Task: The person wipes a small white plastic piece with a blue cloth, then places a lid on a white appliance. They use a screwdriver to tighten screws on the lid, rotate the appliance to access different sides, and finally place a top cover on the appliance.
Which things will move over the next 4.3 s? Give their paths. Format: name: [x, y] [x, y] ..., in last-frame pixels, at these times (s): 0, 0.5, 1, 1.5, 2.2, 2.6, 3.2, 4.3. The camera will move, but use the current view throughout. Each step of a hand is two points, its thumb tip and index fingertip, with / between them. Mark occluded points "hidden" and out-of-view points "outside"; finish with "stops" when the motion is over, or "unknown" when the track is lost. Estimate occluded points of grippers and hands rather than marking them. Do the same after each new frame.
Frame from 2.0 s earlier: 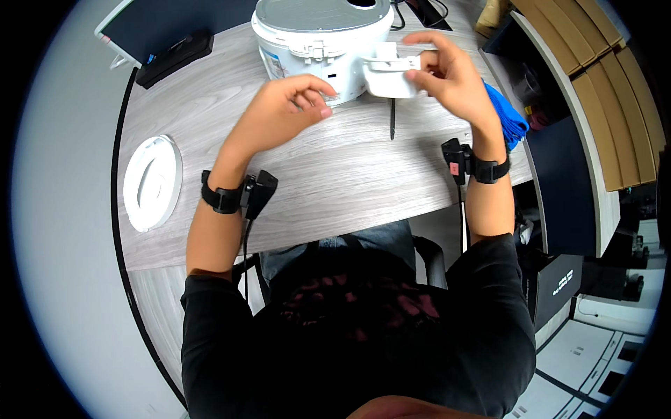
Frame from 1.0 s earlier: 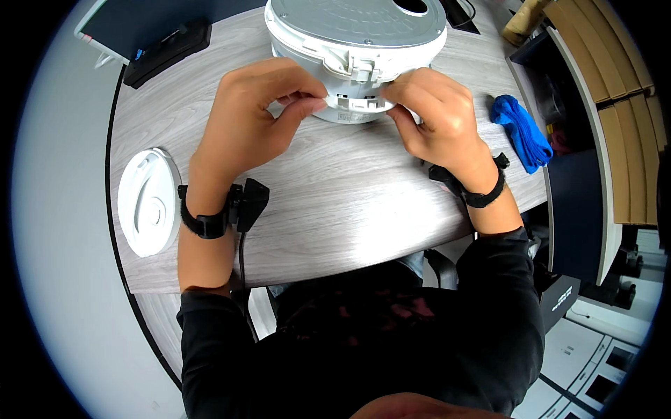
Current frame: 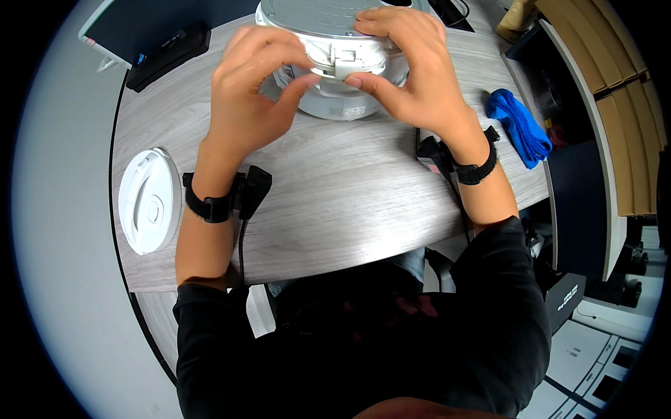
white top cover with handle: [150, 201] [150, 201] [150, 201] [150, 201] [150, 201] [150, 201] [174, 178] [184, 96]
left hand: [312, 75]/[316, 53] [327, 77]/[340, 32] [323, 78]/[335, 30] [309, 74]/[318, 22] [325, 78]/[319, 21] [166, 180]/[151, 153] [163, 198]/[150, 184] [190, 134]/[156, 112]
right hand: [348, 80]/[363, 30] [353, 76]/[363, 30] [360, 72]/[366, 27] [377, 77]/[364, 27] [384, 72]/[364, 28] [264, 116]/[258, 107] [208, 172]/[203, 139] [242, 66]/[265, 24]

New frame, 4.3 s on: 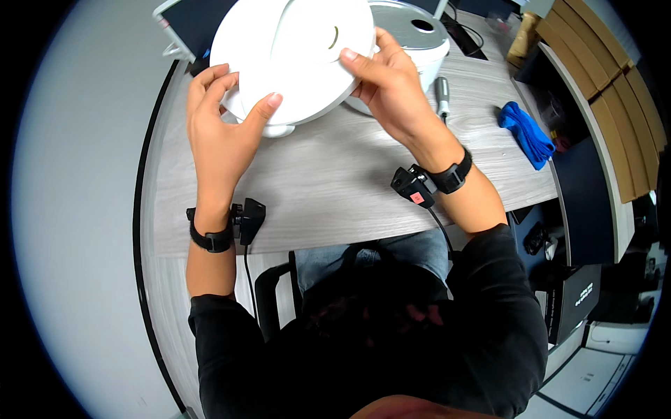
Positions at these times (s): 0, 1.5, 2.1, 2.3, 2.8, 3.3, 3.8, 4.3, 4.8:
white top cover with handle: [294, 58] [389, 23] [387, 27] [387, 28] [388, 29] [384, 34] [388, 34] [393, 23] [387, 32]
left hand: [277, 97]/[243, 77] [363, 40]/[345, 7] [364, 49]/[344, 16] [363, 51]/[343, 21] [348, 23]/[332, 19] [344, 11]/outside [353, 13]/outside [393, 81]/[403, 27] [384, 82]/[403, 37]
right hand: [339, 48]/[343, 30] [438, 8]/[423, 6] [433, 13]/[421, 16] [431, 15]/[421, 20] [430, 17]/[431, 5] [429, 20]/[432, 7] [426, 24]/[428, 11] [406, 62]/[410, 15] [406, 64]/[413, 26]

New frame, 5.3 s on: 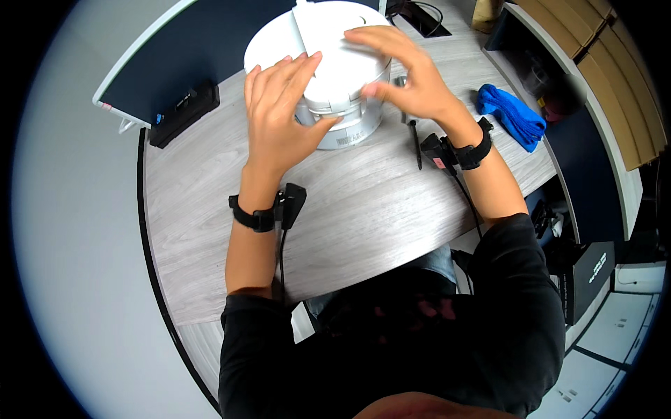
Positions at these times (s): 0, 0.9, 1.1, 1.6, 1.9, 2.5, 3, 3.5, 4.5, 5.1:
white rice cooker: [325, 84] [327, 86] [323, 85] [308, 104] stops
white top cover with handle: [318, 50] [320, 52] [316, 51] [299, 71] stops
gray-handled screwdriver: [412, 124] [412, 124] [412, 124] [415, 120] [418, 120] [504, 149] [519, 167] [499, 146] [476, 137] [471, 130]
left hand: [338, 115]/[329, 59] [274, 72]/[282, 54] [278, 75]/[281, 55] [305, 121]/[282, 92] [318, 125]/[299, 101] [449, 139]/[450, 131] [480, 147]/[478, 141] [406, 145]/[411, 147] [382, 145]/[385, 139] [389, 135]/[390, 119]
right hand: [358, 87]/[353, 35] [364, 7]/[352, 19] [364, 5]/[355, 19] [392, 90]/[409, 69] [398, 94]/[406, 72] [510, 120]/[514, 113] [532, 144]/[533, 141] [516, 123]/[518, 115] [490, 112]/[499, 104] [491, 111]/[495, 106]

